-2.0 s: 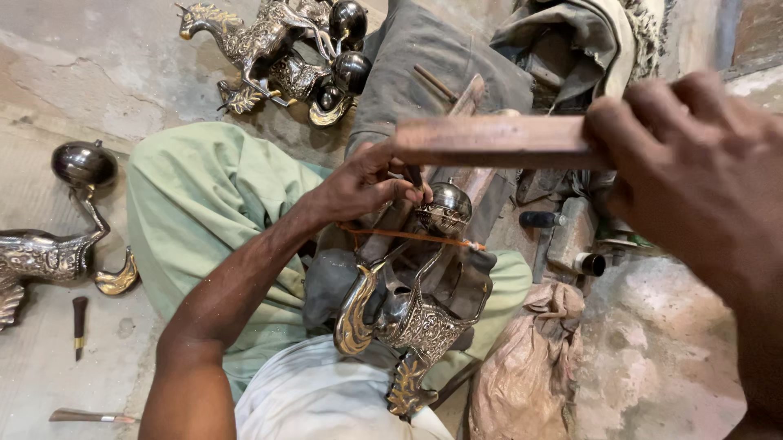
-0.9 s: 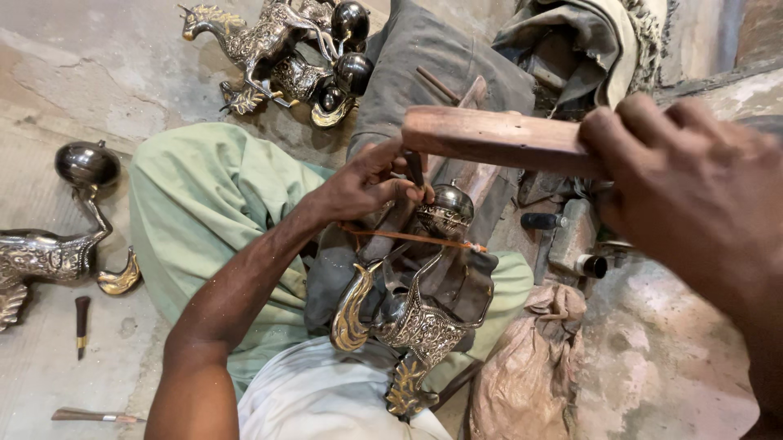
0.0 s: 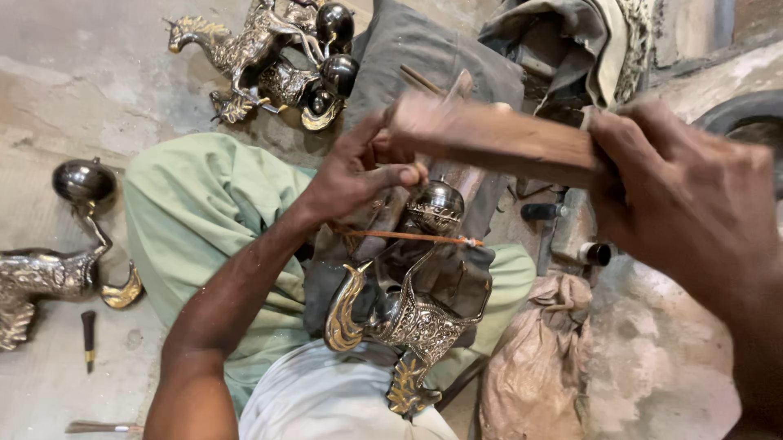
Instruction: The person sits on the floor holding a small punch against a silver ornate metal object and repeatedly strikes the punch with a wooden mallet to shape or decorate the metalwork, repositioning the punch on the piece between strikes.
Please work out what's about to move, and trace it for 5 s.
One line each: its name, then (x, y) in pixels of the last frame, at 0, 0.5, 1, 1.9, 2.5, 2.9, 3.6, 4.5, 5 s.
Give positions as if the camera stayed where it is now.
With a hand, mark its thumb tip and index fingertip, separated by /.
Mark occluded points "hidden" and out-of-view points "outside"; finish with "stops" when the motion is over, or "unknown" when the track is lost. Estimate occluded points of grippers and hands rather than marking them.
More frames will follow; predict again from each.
wooden mallet stick: (520, 142) (559, 205) (548, 228) (592, 238) (558, 252) (552, 255) (584, 253) (546, 240) (577, 237)
small dark metal punch: (446, 183) (499, 200) (486, 207) (484, 216) (486, 219) (484, 219) (493, 214) (501, 207) (500, 213)
left hand: (420, 167)/(424, 107) (455, 210)/(509, 183) (441, 213)/(502, 194) (438, 222)/(496, 204) (441, 225)/(498, 209) (446, 228)/(497, 212) (455, 217)/(499, 204) (458, 221)/(515, 195) (449, 232)/(506, 199)
right hand: (604, 181)/(607, 127) (550, 245)/(585, 216) (543, 257)/(574, 224) (559, 265)/(603, 245) (564, 278)/(595, 258) (555, 285)/(588, 262) (542, 287)/(592, 262) (525, 276)/(563, 247) (543, 279)/(572, 257)

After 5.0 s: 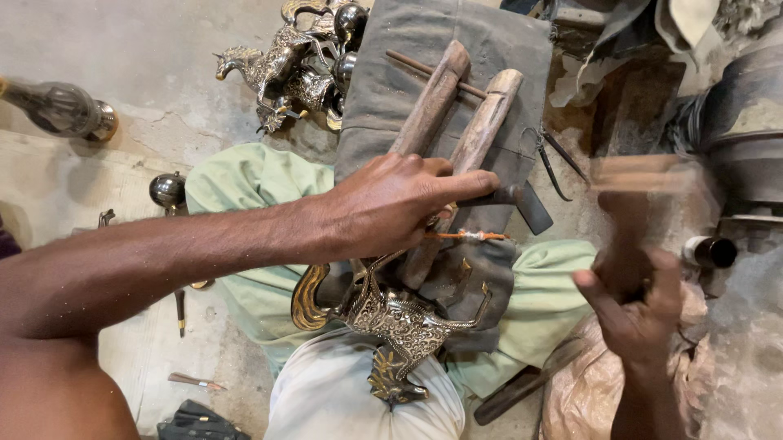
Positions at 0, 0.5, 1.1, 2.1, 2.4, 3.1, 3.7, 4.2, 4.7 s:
wooden mallet stick: (630, 226) (631, 242) (658, 273) (663, 283) (569, 257) (659, 276) (537, 303) (558, 348) (513, 300)
small dark metal punch: (492, 198) (492, 206) (492, 215) (493, 214) (494, 206) (494, 211) (353, 191) (318, 173) (369, 122)
ornate metal horse figurine with ball: (398, 321) (398, 321) (398, 321) (398, 321) (398, 321) (398, 321) (398, 321) (391, 338) (361, 346)
left hand: (437, 222)/(496, 181) (436, 230)/(496, 195) (443, 226)/(500, 205) (444, 215)/(483, 201) (444, 208)/(499, 193) (454, 225)/(490, 205) (374, 225)/(364, 178) (347, 188)/(321, 163) (382, 165)/(375, 120)
right hand: (581, 278)/(625, 252) (571, 289)/(611, 255) (566, 298)/(598, 286) (561, 295)/(568, 296) (545, 298)/(588, 269) (553, 297)/(589, 275) (491, 362)/(495, 327) (491, 431)/(497, 373) (457, 427)/(453, 357)

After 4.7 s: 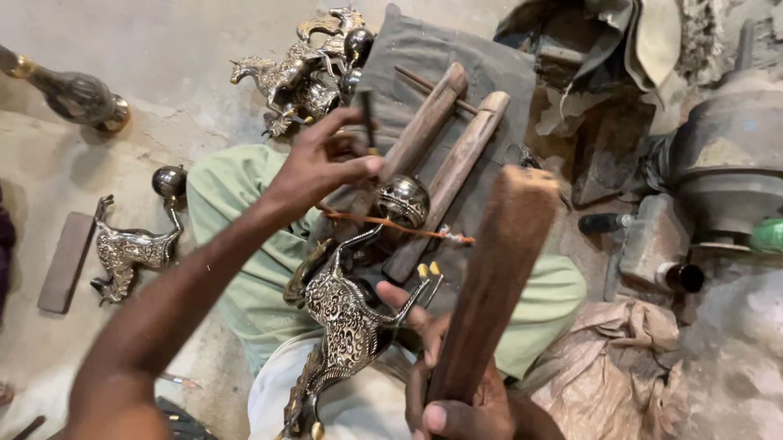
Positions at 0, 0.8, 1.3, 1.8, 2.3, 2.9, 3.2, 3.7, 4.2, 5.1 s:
wooden mallet stick: (489, 287) (557, 251) (569, 253) (624, 278) (566, 275) (559, 275) (611, 286) (604, 286) (657, 251) (667, 190)
small dark metal punch: (368, 125) (481, 201) (482, 199) (484, 203) (486, 208) (486, 209) (486, 209) (490, 211) (478, 195) (473, 181)
left hand: (377, 164)/(375, 124) (444, 211)/(481, 193) (446, 212)/(481, 193) (442, 214)/(490, 193) (451, 206)/(489, 205) (448, 220)/(484, 207) (445, 222)/(487, 206) (453, 209)/(489, 206) (437, 210)/(484, 187) (436, 204)/(471, 170)
right hand: (430, 404)/(431, 340) (514, 297)/(543, 278) (533, 297)/(563, 279) (538, 299)/(545, 303) (531, 312)/(568, 295) (525, 307)/(563, 291) (531, 301)/(552, 294) (527, 296)/(549, 285) (551, 276)/(595, 248) (586, 237)/(627, 205)

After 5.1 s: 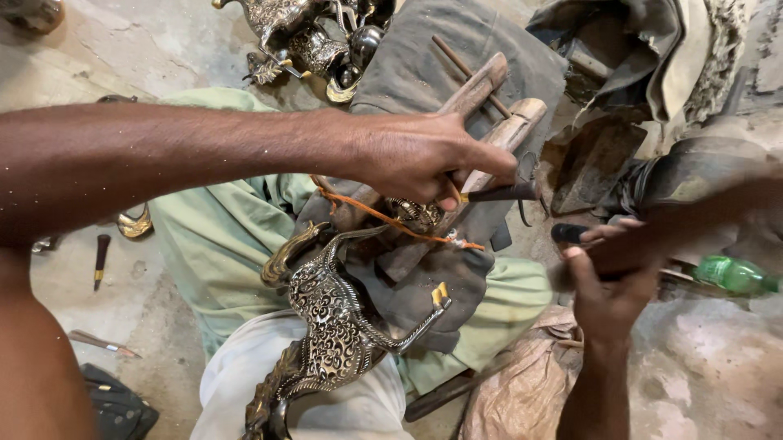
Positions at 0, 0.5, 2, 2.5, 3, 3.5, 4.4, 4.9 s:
wooden mallet stick: (667, 230) (589, 224) (584, 231) (597, 219) (642, 187) (736, 220) (734, 224) (721, 222)
left hand: (454, 210)/(499, 182) (453, 215)/(510, 189) (458, 209)/(518, 202) (455, 201)/(523, 185) (453, 212)/(515, 166) (455, 213)/(510, 181) (455, 213)/(515, 186) (458, 216)/(528, 186)
right hand: (579, 259)/(625, 235) (573, 253)/(607, 238) (567, 268)/(600, 249) (611, 254)/(623, 234) (613, 225)/(652, 208) (623, 224)/(665, 218) (624, 225)/(676, 215) (609, 235)/(657, 223)

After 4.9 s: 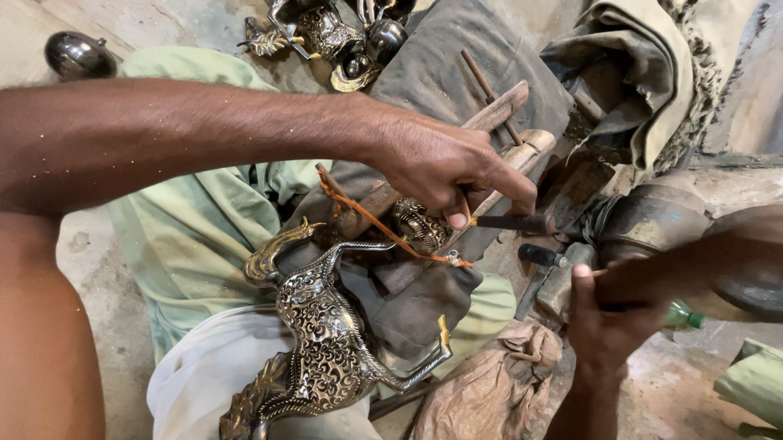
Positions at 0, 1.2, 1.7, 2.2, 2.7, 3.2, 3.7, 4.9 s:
wooden mallet stick: (685, 271) (633, 215) (644, 189) (606, 193) (639, 204) (676, 225) (678, 211) (408, 336)
small dark metal punch: (510, 222) (502, 189) (496, 183) (491, 185) (494, 187) (493, 187) (494, 188) (153, 107)
ornate metal horse figurine with ball: (322, 342) (322, 342) (322, 342) (322, 342) (322, 342) (322, 342) (322, 342) (300, 331)
left hand: (465, 237)/(538, 218) (458, 221)/(516, 178) (454, 218)/(509, 171) (448, 217)/(510, 169) (454, 221)/(517, 167) (447, 222)/(515, 172) (447, 220)/(515, 168) (172, 116)/(158, 81)
right hand: (585, 267)/(630, 264) (624, 251)/(652, 239) (620, 217)/(650, 204) (640, 224)/(668, 209) (643, 247)/(677, 231) (622, 247)/(652, 231) (602, 267)/(652, 252) (369, 390)/(370, 342)

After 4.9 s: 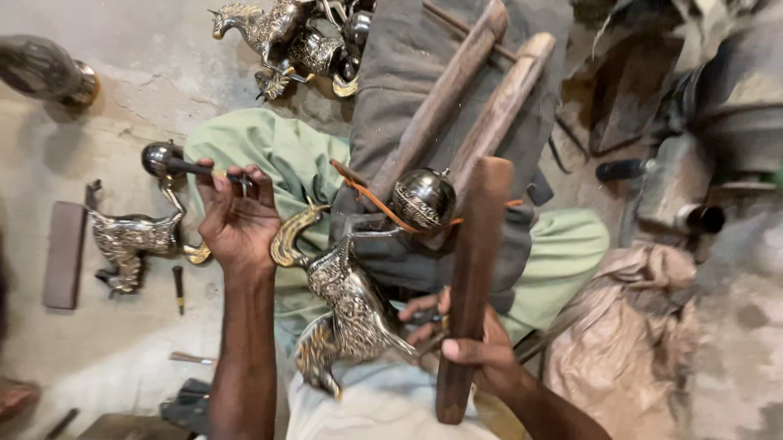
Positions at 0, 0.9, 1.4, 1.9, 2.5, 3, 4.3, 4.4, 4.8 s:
wooden mallet stick: (472, 287) (534, 192) (540, 124) (493, 179) (548, 185) (531, 210) (532, 190) (553, 147) (582, 92)
small dark metal punch: (206, 170) (426, 177) (427, 191) (430, 195) (447, 205) (481, 201) (419, 209) (414, 209) (401, 181)
ornate metal horse figurine with ball: (351, 299) (398, 306) stops
left hand: (219, 171)/(202, 150) (419, 205)/(432, 155) (413, 209)/(431, 177) (408, 214)/(449, 174) (411, 224)/(446, 190) (447, 218)/(504, 201) (403, 225)/(424, 204) (402, 218)/(419, 189) (402, 206)/(405, 168)
right hand: (447, 344)/(440, 303) (538, 253)/(568, 205) (581, 206)/(597, 141) (574, 219)/(579, 163) (584, 236)/(605, 187) (521, 251)/(553, 223) (602, 193)/(602, 163) (603, 192)/(602, 153) (605, 156)/(610, 101)

